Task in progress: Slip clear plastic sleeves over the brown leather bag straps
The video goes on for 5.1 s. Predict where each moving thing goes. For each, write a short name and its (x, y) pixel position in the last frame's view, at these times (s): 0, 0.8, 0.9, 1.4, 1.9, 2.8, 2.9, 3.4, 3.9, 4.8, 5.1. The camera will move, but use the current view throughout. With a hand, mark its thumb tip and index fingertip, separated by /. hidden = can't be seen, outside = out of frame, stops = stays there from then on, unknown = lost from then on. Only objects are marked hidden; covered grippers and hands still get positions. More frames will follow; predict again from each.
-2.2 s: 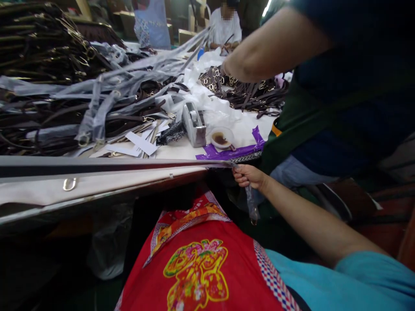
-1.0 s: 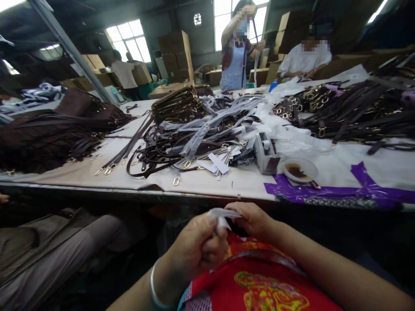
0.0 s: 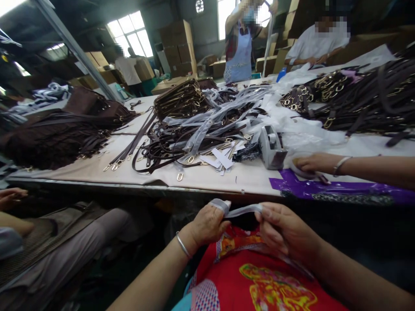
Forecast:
brown strap in clear plastic sleeve: (235, 211) (216, 208) (216, 211) (249, 219) (226, 200) (230, 214) (224, 208) (201, 196) (222, 199) (205, 192) (197, 189)
left hand: (228, 221)/(230, 209) (183, 172)/(195, 175) (186, 172)/(198, 172) (245, 236)/(240, 253) (215, 190)/(231, 212) (226, 204)/(237, 228) (218, 201)/(229, 222) (174, 172)/(185, 173) (228, 209)/(229, 208) (185, 181)/(202, 194) (182, 170)/(193, 175)
right hand: (261, 209)/(259, 220) (233, 240)/(237, 248) (232, 248)/(242, 261) (258, 203)/(261, 208) (254, 214)/(250, 202) (243, 212)/(235, 209) (243, 219)/(238, 199) (239, 247)/(235, 250) (248, 216)/(247, 237) (232, 213)/(224, 206) (223, 237)/(225, 245)

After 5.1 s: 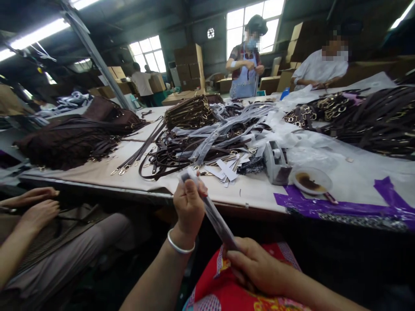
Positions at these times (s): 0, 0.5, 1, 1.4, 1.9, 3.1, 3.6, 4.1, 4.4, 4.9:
brown strap in clear plastic sleeve: (204, 199) (231, 221) (231, 230) (228, 227) (236, 218) (236, 262) (227, 247) (208, 238) (201, 210) (219, 211)
white paper band strip: hidden hidden hidden hidden hidden hidden hidden (207, 167) (225, 210) (236, 223)
left hand: (192, 180)/(202, 185) (239, 232)/(231, 238) (218, 213)/(235, 235) (214, 212)/(231, 229) (242, 227)/(237, 220) (240, 264)/(246, 270) (224, 258)/(230, 265) (205, 245)/(215, 243) (198, 210)/(204, 212) (215, 209)/(218, 209)
right hand: (228, 250)/(230, 260) (254, 221)/(253, 222) (246, 229)/(233, 233) (233, 229)/(230, 232) unknown

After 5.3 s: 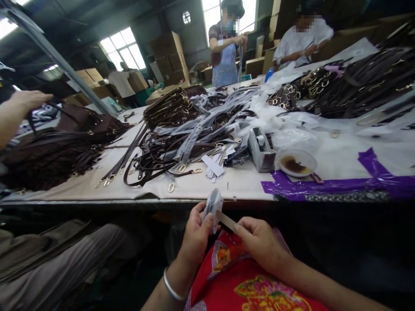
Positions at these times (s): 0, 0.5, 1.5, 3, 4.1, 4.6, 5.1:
brown strap in clear plastic sleeve: (213, 208) (218, 212) (226, 257) (227, 256) hidden (226, 236) (203, 227)
white paper band strip: (229, 223) (224, 223) (225, 255) (227, 255) hidden (223, 243) (204, 234)
small piece of clear tape: hidden hidden hidden hidden (266, 145) (266, 159) (269, 177)
left hand: (212, 214)/(208, 205) (219, 218)/(219, 223) (230, 266)/(230, 272) (233, 264)/(231, 275) unknown
right hand: (234, 226)/(238, 239) (230, 237)/(223, 221) (226, 244)/(224, 251) (233, 262)/(236, 264) (264, 143)/(267, 146) (264, 159)/(269, 163) (271, 179)/(270, 184)

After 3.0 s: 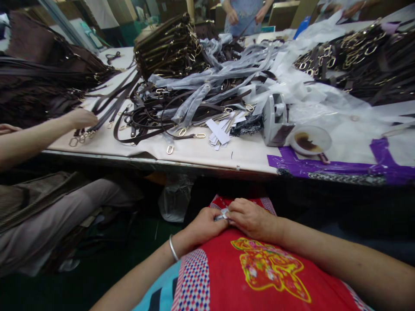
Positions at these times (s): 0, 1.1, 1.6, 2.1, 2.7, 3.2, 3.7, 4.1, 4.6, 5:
brown strap in clear plastic sleeve: (224, 215) hidden (226, 199) (207, 189) (214, 182) (216, 181) (216, 183) (219, 182) (215, 185) (221, 186)
white paper band strip: (224, 214) hidden (223, 205) (207, 195) (218, 191) (221, 190) (221, 192) (222, 192) (220, 192) (219, 191)
small piece of clear tape: hidden (285, 114) (280, 131) (280, 150) (220, 193) (222, 192) (222, 193) hidden hidden hidden
right hand: (229, 221)/(230, 222) (285, 110)/(286, 116) (278, 130)/(282, 136) (281, 152)/(279, 157) (223, 194)/(227, 204) (220, 193)/(228, 202) (220, 195)/(229, 203) (220, 192)/(229, 201) (225, 197)/(225, 205) (224, 195)/(224, 202)

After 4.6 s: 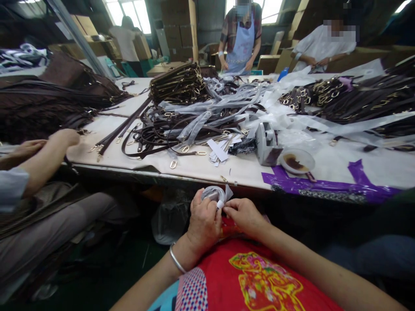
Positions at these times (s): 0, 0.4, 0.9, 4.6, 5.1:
brown strap in clear plastic sleeve: (216, 197) (222, 197) (224, 208) hidden hidden
brown strap in clear plastic sleeve: hidden hidden hidden (231, 146) (189, 150)
left hand: (219, 210)/(219, 213) (219, 206)/(224, 209) (218, 204)/(221, 214) (234, 177)/(243, 180) (173, 121)/(184, 123)
right hand: (225, 209)/(225, 217) (224, 206)/(225, 213) (226, 208)/(226, 217) (231, 174)/(226, 178) unknown

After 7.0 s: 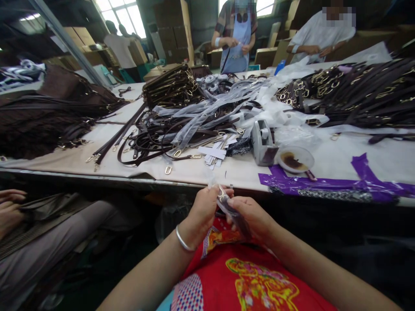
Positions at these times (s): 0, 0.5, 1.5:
brown strap in clear plastic sleeve: (230, 211) (227, 210) (221, 204)
left hand: (223, 185)/(227, 189) (221, 188)/(226, 191) (193, 191)/(193, 191)
right hand: (226, 202)/(227, 213) (229, 215)/(225, 216) (234, 213)/(237, 222)

